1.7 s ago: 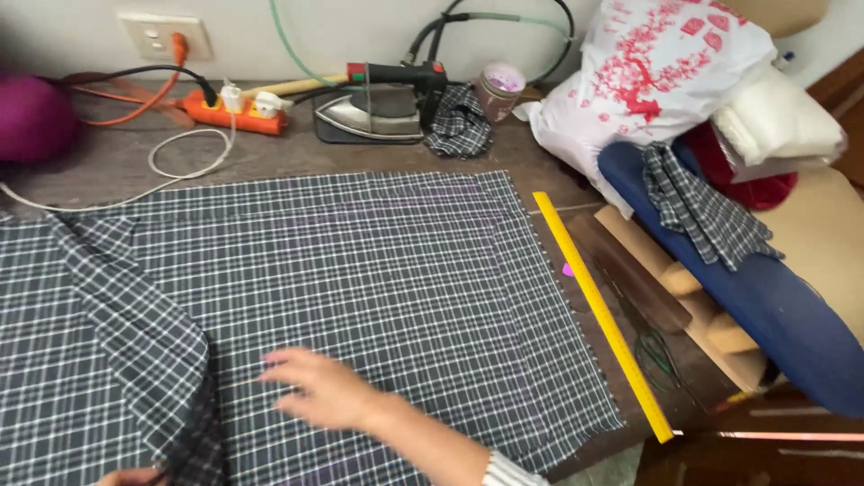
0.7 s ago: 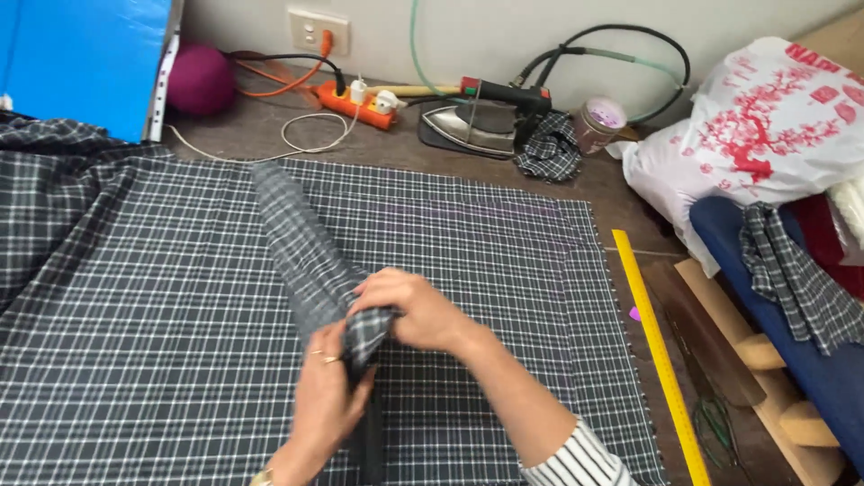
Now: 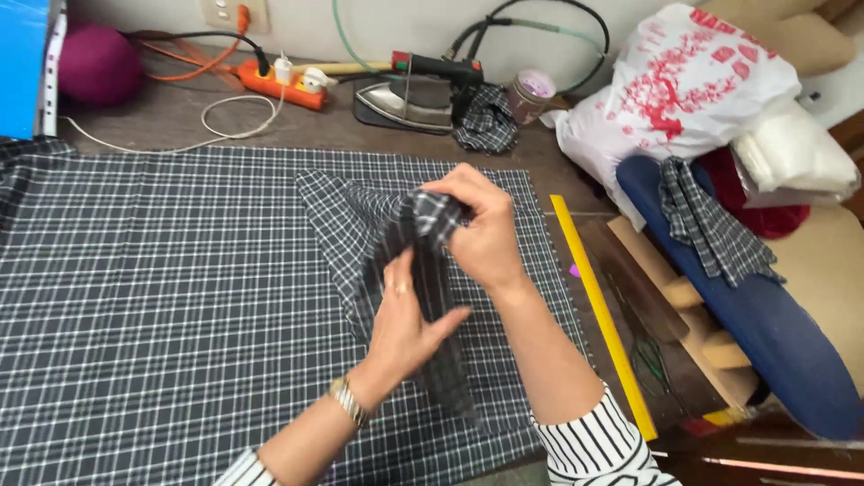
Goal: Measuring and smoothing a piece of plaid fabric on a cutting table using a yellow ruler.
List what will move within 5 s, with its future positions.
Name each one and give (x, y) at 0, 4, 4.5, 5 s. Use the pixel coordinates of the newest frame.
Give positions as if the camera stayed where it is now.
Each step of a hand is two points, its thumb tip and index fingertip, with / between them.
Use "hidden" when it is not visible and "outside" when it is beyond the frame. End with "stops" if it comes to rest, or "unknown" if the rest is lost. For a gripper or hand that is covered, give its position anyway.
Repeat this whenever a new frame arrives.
cut panel of dark plaid fabric: (398, 277) (342, 302) (342, 301) (354, 294)
right hand: (420, 206)/(417, 192) (565, 322)/(578, 326) (547, 338)/(546, 335) (562, 317)/(591, 327)

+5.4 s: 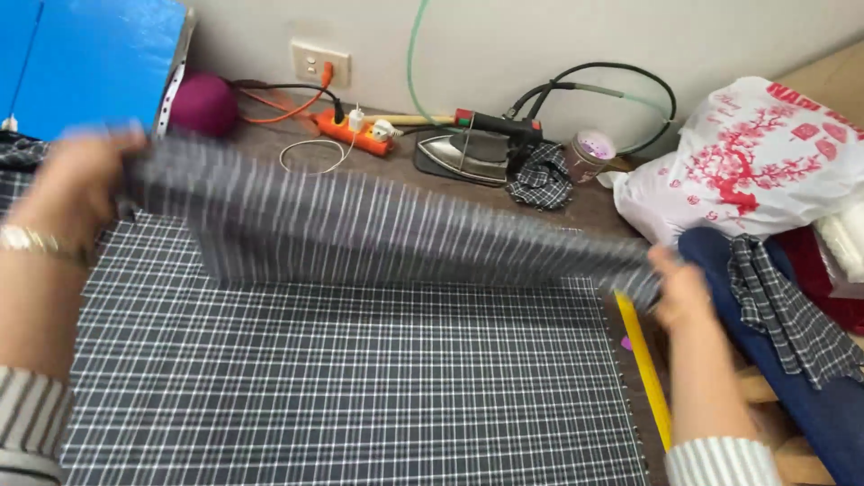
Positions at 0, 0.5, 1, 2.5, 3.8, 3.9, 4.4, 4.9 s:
cut panel of dark plaid fabric: (385, 232) (373, 268) (381, 348) (365, 339) (375, 334) (377, 334) (365, 334) (363, 339)
left hand: (144, 129)/(142, 142) (51, 248)/(57, 266) (151, 398)/(140, 412) (150, 366)/(116, 375) (239, 235)/(204, 231) (236, 236)/(206, 231) (205, 230)/(189, 232) (190, 227)/(180, 225)
right hand: (655, 246)/(651, 260) (703, 338)/(707, 348) (604, 400)/(621, 412) (582, 391)/(605, 393) (524, 246)/(543, 252) (521, 247)/(546, 250) (519, 248)/(542, 246) (527, 251)/(533, 254)

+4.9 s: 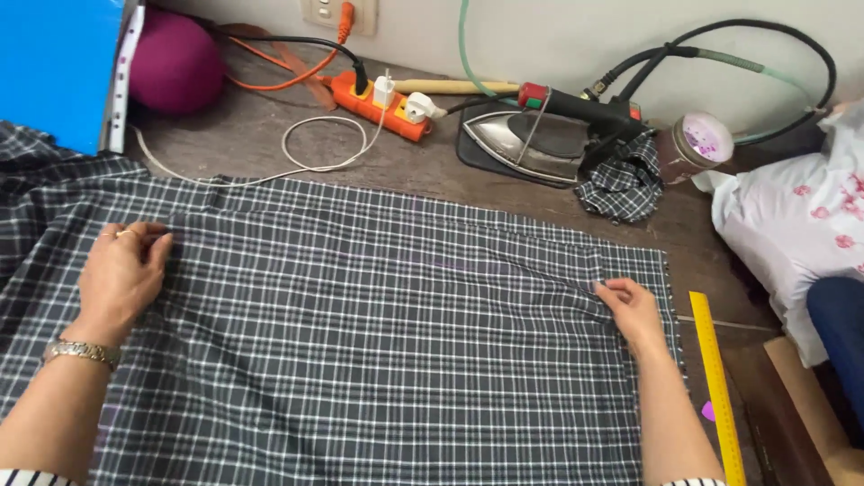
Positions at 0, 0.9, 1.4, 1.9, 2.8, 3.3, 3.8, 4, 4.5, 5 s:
cut panel of dark plaid fabric: (381, 358) (377, 344) (363, 329) (371, 334) (395, 366) (399, 347) (388, 352) (375, 351) (381, 322) (384, 329)
left hand: (166, 239)/(156, 234) (209, 208)/(172, 215) unknown
right hand: (595, 287)/(601, 287) (621, 295)/(616, 302) (597, 261)/(605, 255) (597, 264)/(610, 259) (680, 461)/(684, 463) unknown

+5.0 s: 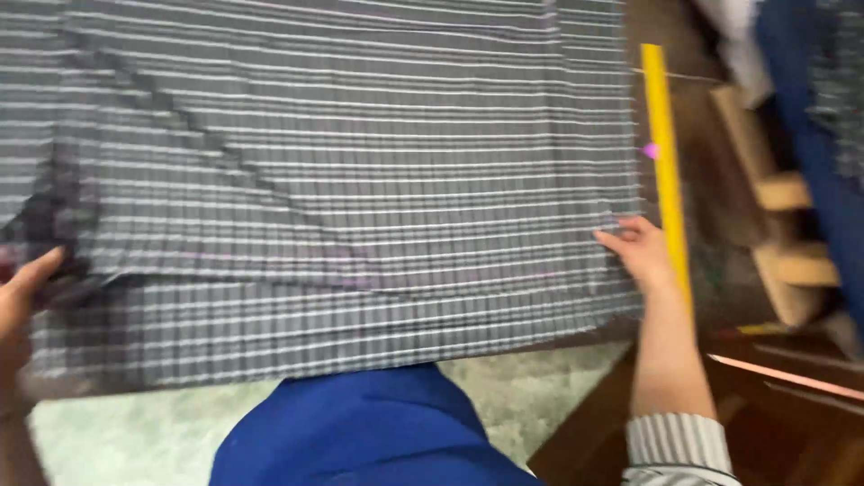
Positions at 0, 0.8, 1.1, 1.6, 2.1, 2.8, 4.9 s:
cut panel of dark plaid fabric: (337, 115) (330, 148) (338, 153) (346, 158) (337, 155) (330, 156) (352, 149)
left hand: (58, 250)/(55, 245) (81, 290)/(62, 292) (280, 328)/(294, 310) (75, 288)/(34, 285) (31, 251)/(8, 273) (23, 290)/outside unknown
right hand: (597, 236)/(614, 225) (578, 250)/(617, 236) (590, 265)/(623, 254) (592, 272)/(612, 264) (597, 255)/(609, 257) (586, 272)/(629, 271) (603, 289)/(616, 290)

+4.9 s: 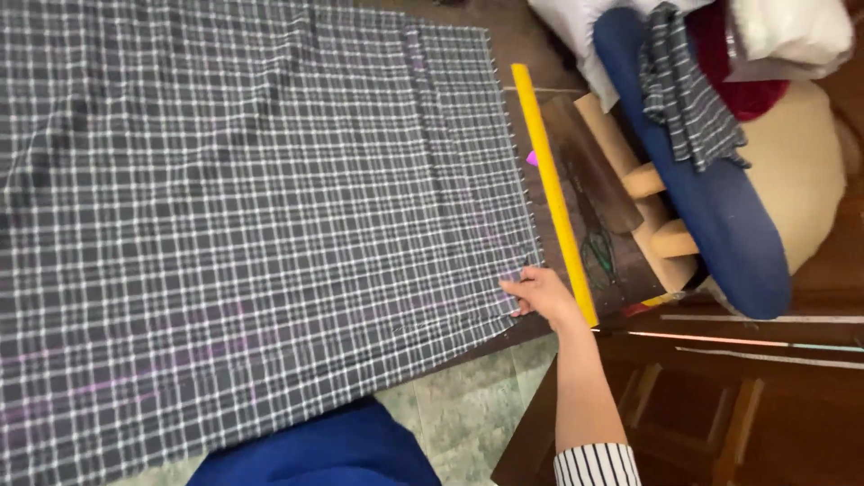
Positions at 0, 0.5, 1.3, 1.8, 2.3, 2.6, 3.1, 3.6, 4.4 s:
cut panel of dark plaid fabric: (229, 182) (228, 184) (208, 221) (195, 193) (203, 177) (210, 172) (211, 150) (220, 159) (240, 161)
right hand: (505, 283)/(518, 283) (503, 283)/(517, 284) (467, 220)/(478, 204) (424, 136)/(429, 131) (450, 65)/(448, 68) (429, 52)/(438, 51) (415, 47)/(430, 49) (414, 56)/(428, 56) (409, 53)/(430, 55)

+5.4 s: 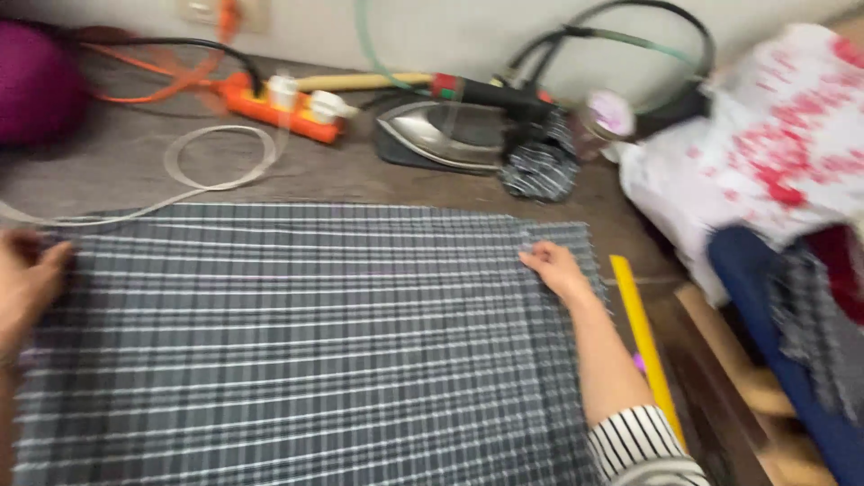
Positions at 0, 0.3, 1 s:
cut panel of dark plaid fabric: (304, 358) (324, 345) (324, 345)
left hand: (78, 245)/(55, 259) (195, 321)/(178, 292) unknown
right hand: (523, 254)/(532, 254) (499, 290)/(484, 282) (512, 289)/(521, 265)

